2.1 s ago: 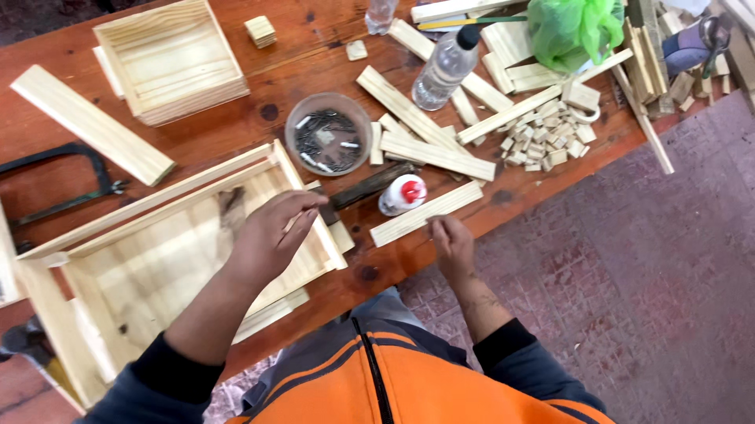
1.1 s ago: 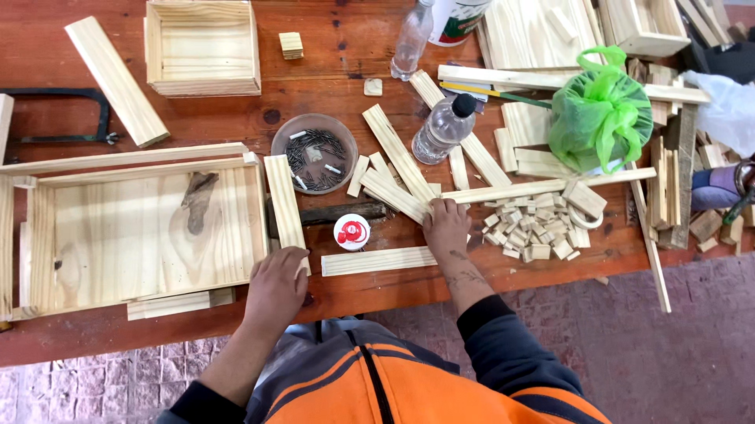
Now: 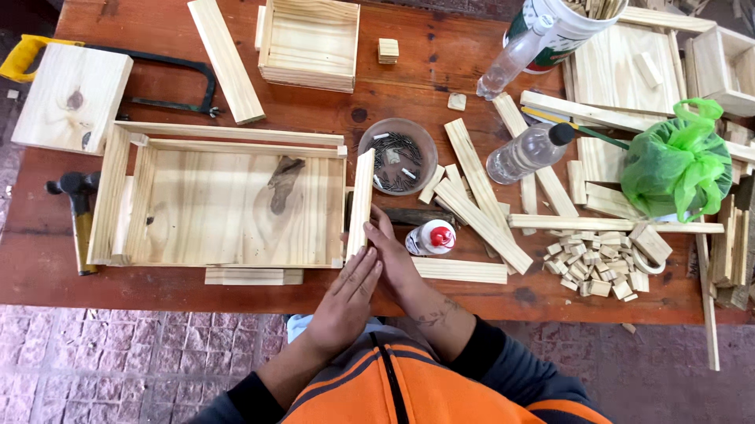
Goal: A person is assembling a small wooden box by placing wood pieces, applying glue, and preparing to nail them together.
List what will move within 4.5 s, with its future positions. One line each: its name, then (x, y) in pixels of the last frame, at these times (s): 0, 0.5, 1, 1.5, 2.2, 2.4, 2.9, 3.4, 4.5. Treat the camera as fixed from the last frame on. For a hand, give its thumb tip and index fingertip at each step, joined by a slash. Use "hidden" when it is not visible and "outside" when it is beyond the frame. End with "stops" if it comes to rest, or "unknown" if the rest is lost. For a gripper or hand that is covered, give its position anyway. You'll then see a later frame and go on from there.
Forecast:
left hand: (360, 287)/(383, 263) (322, 162)/(324, 119) (346, 159)/(348, 152) (344, 157)/(345, 155) (343, 157)/(344, 152) (343, 156)/(345, 148) (340, 157)/(342, 149) (349, 153)/(349, 153) (312, 151)/(311, 141)
right hand: (367, 223)/(364, 206) (364, 210)/(368, 197) (357, 212)/(360, 196) (353, 213)/(357, 197) (348, 214)/(353, 195) (349, 214)/(357, 198) stops

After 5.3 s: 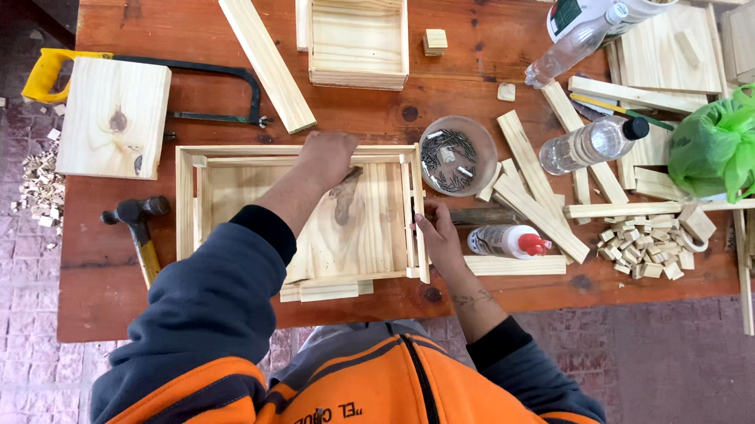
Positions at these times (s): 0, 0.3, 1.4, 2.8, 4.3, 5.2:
short pine slat: (421, 213) (422, 213) (418, 213) (428, 211) (410, 244) (417, 223)
left hand: (351, 157)/(350, 152) (348, 155)/(349, 152) (366, 149)/(368, 125) (443, 210)/(437, 194) (426, 229)/(430, 224) (422, 233)/(419, 235)
right hand: (420, 213)/(421, 204) (423, 210)/(423, 196) (429, 222)/(428, 202) (430, 267)/(445, 229) (462, 188)/(453, 170) (456, 186)/(447, 169)

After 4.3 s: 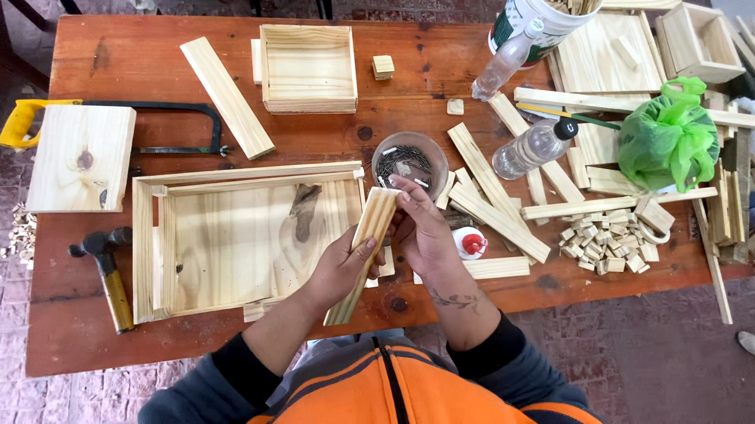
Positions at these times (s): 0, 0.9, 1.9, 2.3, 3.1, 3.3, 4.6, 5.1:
short pine slat: (361, 253) (365, 232) (327, 255) (326, 263) (353, 265) stops
white glue bottle with red cap: (467, 244) (467, 244) (467, 244) (467, 244) (511, 237) (564, 218) (521, 223) (525, 224)
left hand: (374, 237)/(382, 233) (370, 241)/(370, 244) (357, 258)/(349, 229) (362, 268)/(356, 236) (388, 281)/(394, 250) (391, 282)/(396, 251) (386, 287)/(390, 253) (384, 284)/(388, 250)
right hand: (403, 195)/(397, 180) (398, 194)/(391, 179) (428, 212)/(388, 213) (531, 238)/(510, 229) (522, 228)/(504, 222) (546, 223)/(569, 195) (498, 223)/(528, 201) (487, 235)/(527, 197)

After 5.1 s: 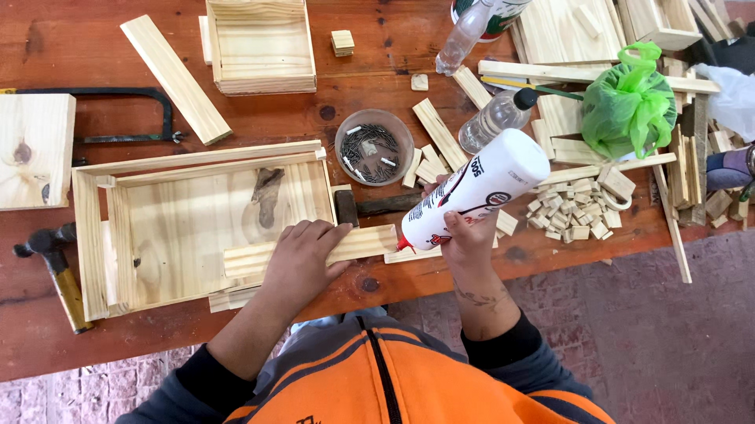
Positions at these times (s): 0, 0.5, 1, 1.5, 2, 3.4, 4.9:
short pine slat: (310, 250) (311, 248) (312, 248) (312, 251) (325, 244) (316, 239) (319, 237)
white glue bottle with red cap: (474, 192) (472, 192) (471, 188) (470, 182) (464, 233) (463, 189) (469, 211)
right hand: (442, 207)/(481, 167) (448, 199)/(482, 167) (444, 198)/(476, 169) (473, 169)/(475, 170) (474, 218)/(457, 227) (439, 215)/(474, 192) (392, 283)/(392, 254)

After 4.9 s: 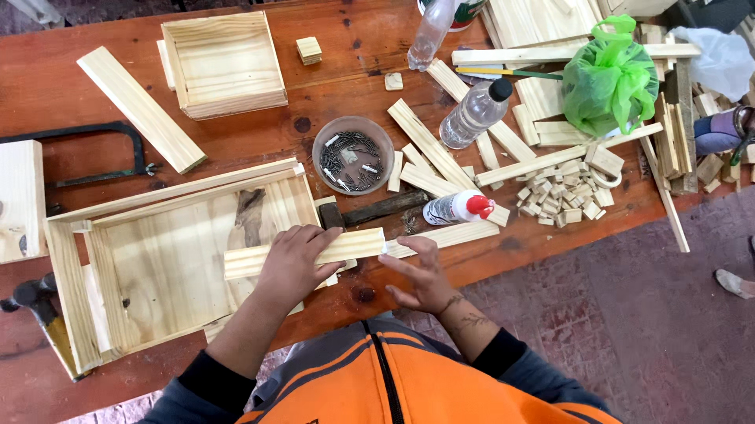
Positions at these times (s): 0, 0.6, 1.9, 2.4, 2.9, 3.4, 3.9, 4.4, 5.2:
short pine slat: (306, 252) (302, 261) (286, 265) (281, 265) (281, 264) (311, 214) (347, 223) (336, 222) (336, 222)
left hand: (339, 264)/(340, 233) (334, 275)/(336, 241) (322, 275)/(322, 243) (317, 275)/(320, 247) (319, 274)/(319, 244) (319, 194)/(313, 186) (271, 190)/(268, 170) (276, 173)/(276, 159) (276, 173)/(277, 169)
right hand: (385, 289)/(381, 261) (388, 263)/(374, 234) (376, 247)/(356, 234) (386, 242)/(364, 238) (382, 238)/(365, 234) (319, 248)/(318, 217) (355, 231)/(353, 220) (340, 229)/(338, 219) (338, 231)/(336, 219)

